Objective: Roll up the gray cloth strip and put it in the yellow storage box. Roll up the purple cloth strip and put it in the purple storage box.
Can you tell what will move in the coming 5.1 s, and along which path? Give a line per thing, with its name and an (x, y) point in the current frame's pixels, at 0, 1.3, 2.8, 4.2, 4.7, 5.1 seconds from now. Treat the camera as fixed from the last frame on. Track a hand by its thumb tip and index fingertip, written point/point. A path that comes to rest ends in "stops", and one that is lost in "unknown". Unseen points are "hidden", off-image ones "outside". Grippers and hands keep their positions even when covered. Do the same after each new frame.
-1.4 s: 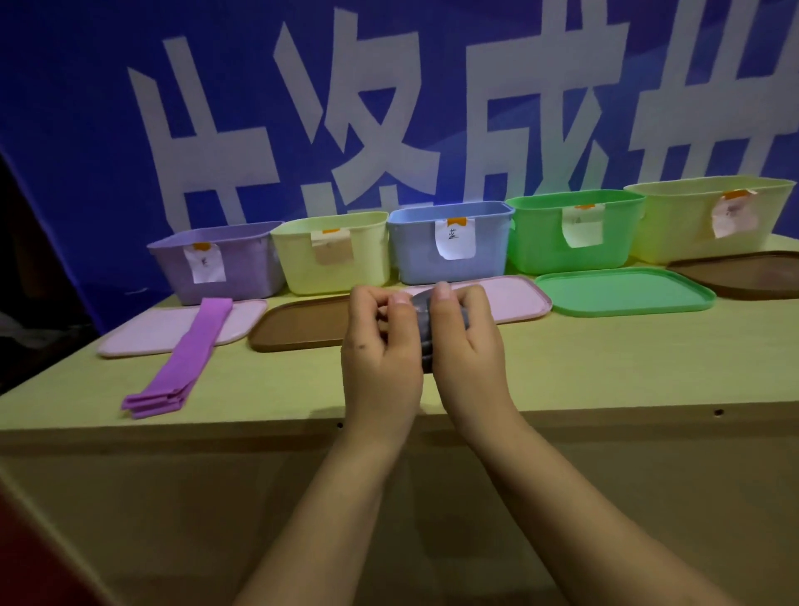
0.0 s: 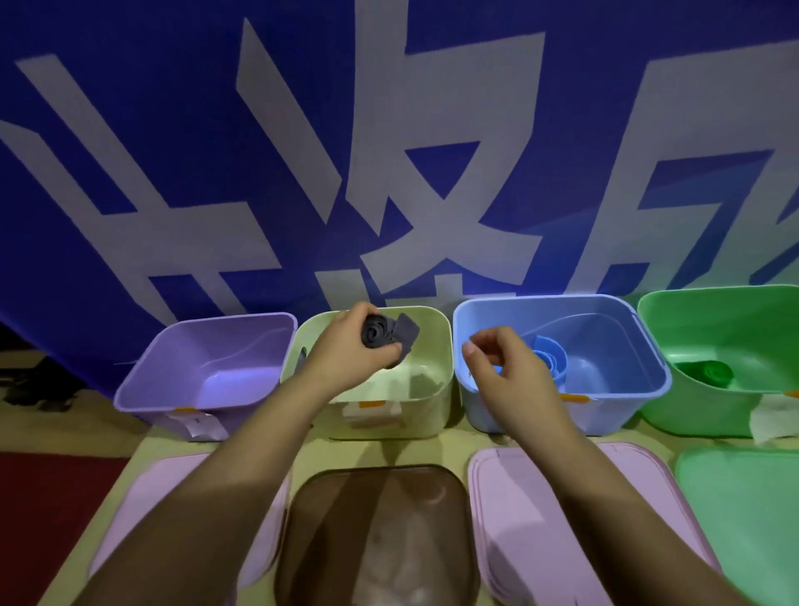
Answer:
gray cloth strip: (385, 332) (403, 402) hidden hidden hidden hidden
left hand: (401, 346)/(383, 320) (372, 372)/(372, 313) outside outside outside outside
right hand: (468, 340)/(470, 339) (448, 378)/(450, 362) outside outside outside outside

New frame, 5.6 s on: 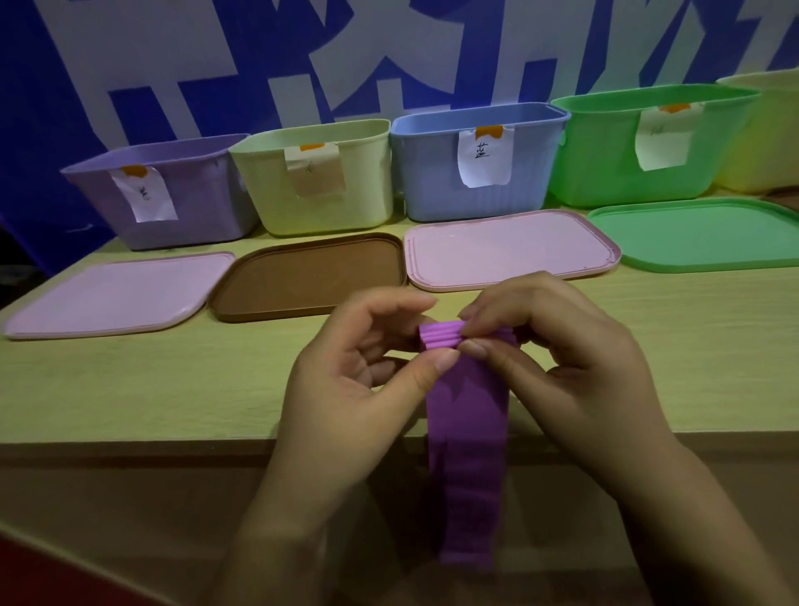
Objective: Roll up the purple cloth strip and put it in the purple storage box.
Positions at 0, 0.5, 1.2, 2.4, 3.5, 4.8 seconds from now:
purple cloth strip: (469, 427) (461, 430) (454, 431) (455, 439) (460, 453) (455, 459)
left hand: (465, 360)/(442, 296) (447, 350)/(445, 293) (435, 350)/(436, 318) (421, 340)/(437, 325) (425, 338)/(449, 325) (414, 348)/(438, 322)
right hand: (468, 333)/(464, 333) (464, 337)/(461, 329) (468, 343)/(470, 333) (453, 353)/(443, 343) (456, 356)/(453, 354) (442, 357)/(444, 354)

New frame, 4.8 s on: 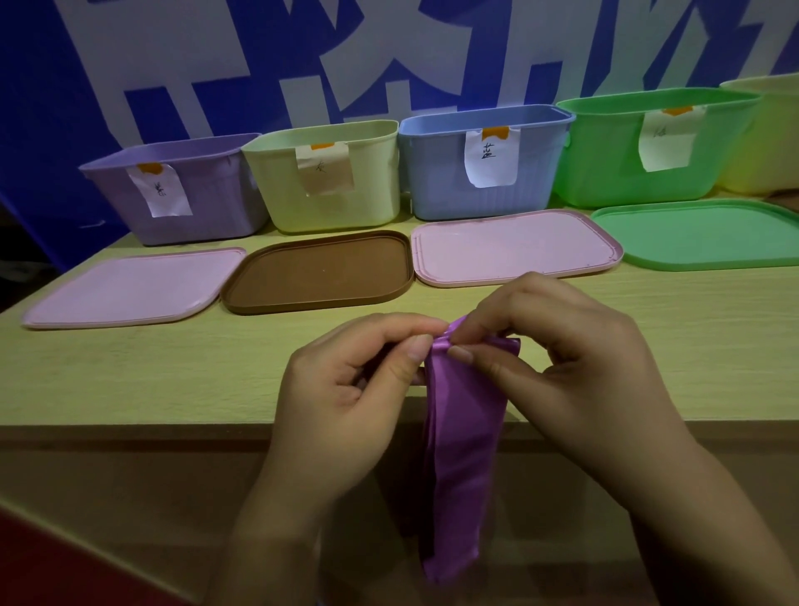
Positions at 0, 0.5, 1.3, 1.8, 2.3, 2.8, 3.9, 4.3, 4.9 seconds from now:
purple cloth strip: (463, 437) (455, 426) (472, 439) (476, 426) (484, 446) (465, 449) (489, 426) (452, 450) (452, 449)
left hand: (425, 333)/(448, 309) (428, 343)/(425, 304) (455, 334)/(470, 304) (493, 364)/(498, 324) (534, 385)/(561, 389) (531, 388)/(546, 420) (506, 336)/(561, 395) (448, 282)/(508, 390) (466, 319)/(521, 413)
right hand: (451, 342)/(453, 340) (480, 337)/(488, 331) (473, 349)/(504, 320) (480, 322)/(481, 313) (501, 307)/(498, 300) (470, 308)/(473, 295) (490, 317)/(485, 287) (471, 331)/(450, 312) (493, 332)/(457, 301)

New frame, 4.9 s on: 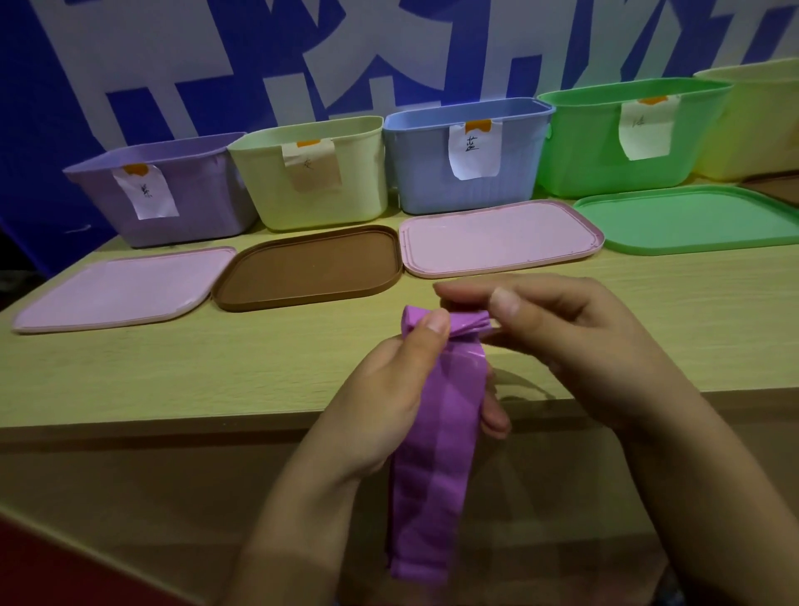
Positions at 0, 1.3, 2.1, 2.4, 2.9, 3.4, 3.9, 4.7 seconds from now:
purple cloth strip: (439, 425) (447, 416) (441, 395) (442, 406) (441, 385) (452, 399) (455, 392) (464, 326)
left hand: (450, 302)/(505, 390) (442, 321)/(487, 333) (469, 327)/(496, 367) (410, 295)/(472, 360) (454, 294)/(496, 359) (452, 348)/(492, 334) (474, 356)/(496, 315) (515, 330)/(533, 322)
right hand: (474, 311)/(441, 285) (451, 324)/(417, 297) (441, 298)/(414, 268) (452, 320)/(417, 286) (461, 312)/(432, 279) (438, 333)/(416, 320) (446, 319)/(438, 282) (475, 264)/(472, 218)

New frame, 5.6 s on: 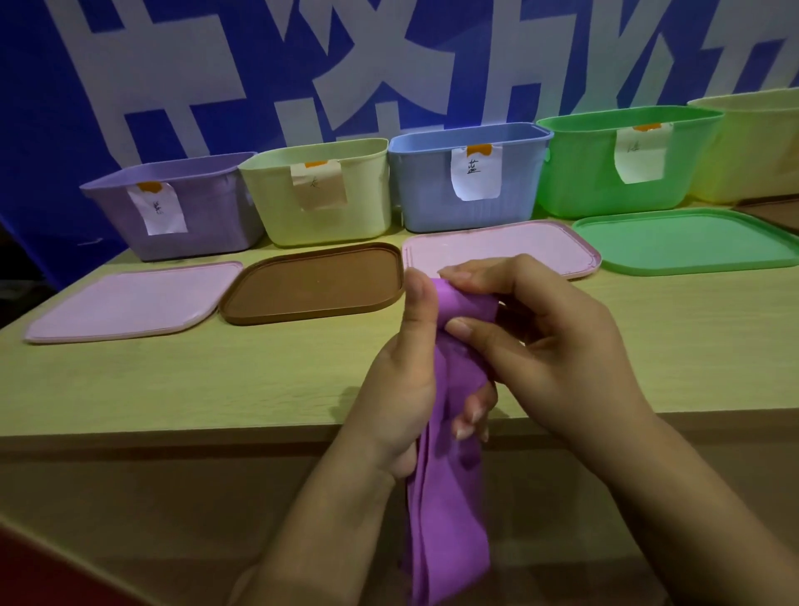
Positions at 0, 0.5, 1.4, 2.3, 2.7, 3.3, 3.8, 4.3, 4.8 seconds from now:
purple cloth strip: (454, 381) (449, 387) (458, 331) (461, 347) (454, 369) (465, 383) (462, 351) (456, 325) (443, 356)
left hand: (416, 285)/(522, 354) (462, 327)/(494, 379) (514, 360)/(521, 335) (505, 385)/(513, 401) (418, 320)/(515, 367) (466, 344)/(502, 391) (477, 309)/(516, 341) (508, 340)/(517, 366) (426, 276)/(494, 356)
right hand: (449, 321)/(455, 282) (461, 290)/(424, 335) (469, 271)/(467, 257) (456, 291)/(460, 263) (434, 330)/(452, 285) (468, 335)/(439, 319) (457, 282)/(450, 260) (471, 276)/(454, 236) (440, 326)/(428, 270)

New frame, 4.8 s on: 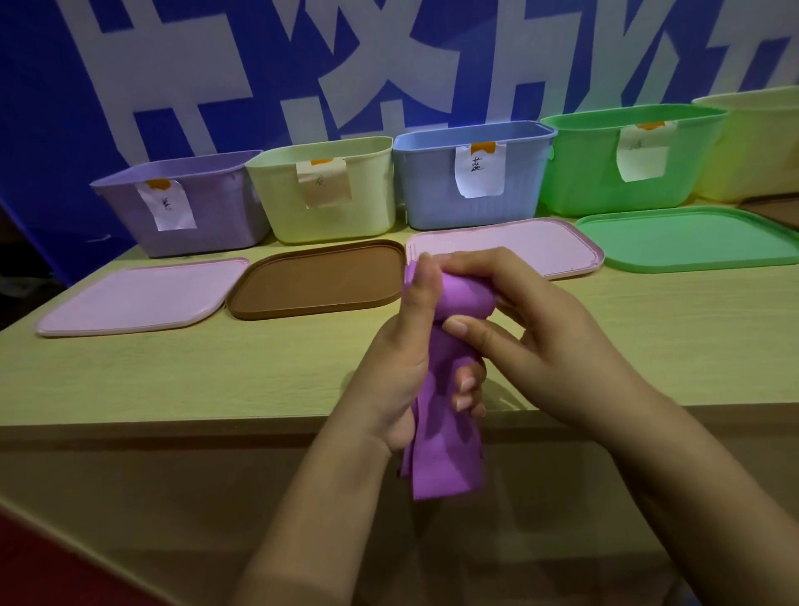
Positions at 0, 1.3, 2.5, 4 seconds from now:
purple cloth strip: (447, 347) (466, 321) (466, 324) (456, 345)
left hand: (431, 269)/(497, 347) (509, 370)/(490, 322) (516, 372)/(529, 362) (503, 360)/(511, 335)
right hand: (444, 318)/(432, 263) (484, 285)/(478, 245) (481, 278)/(473, 240) (478, 307)/(442, 296)

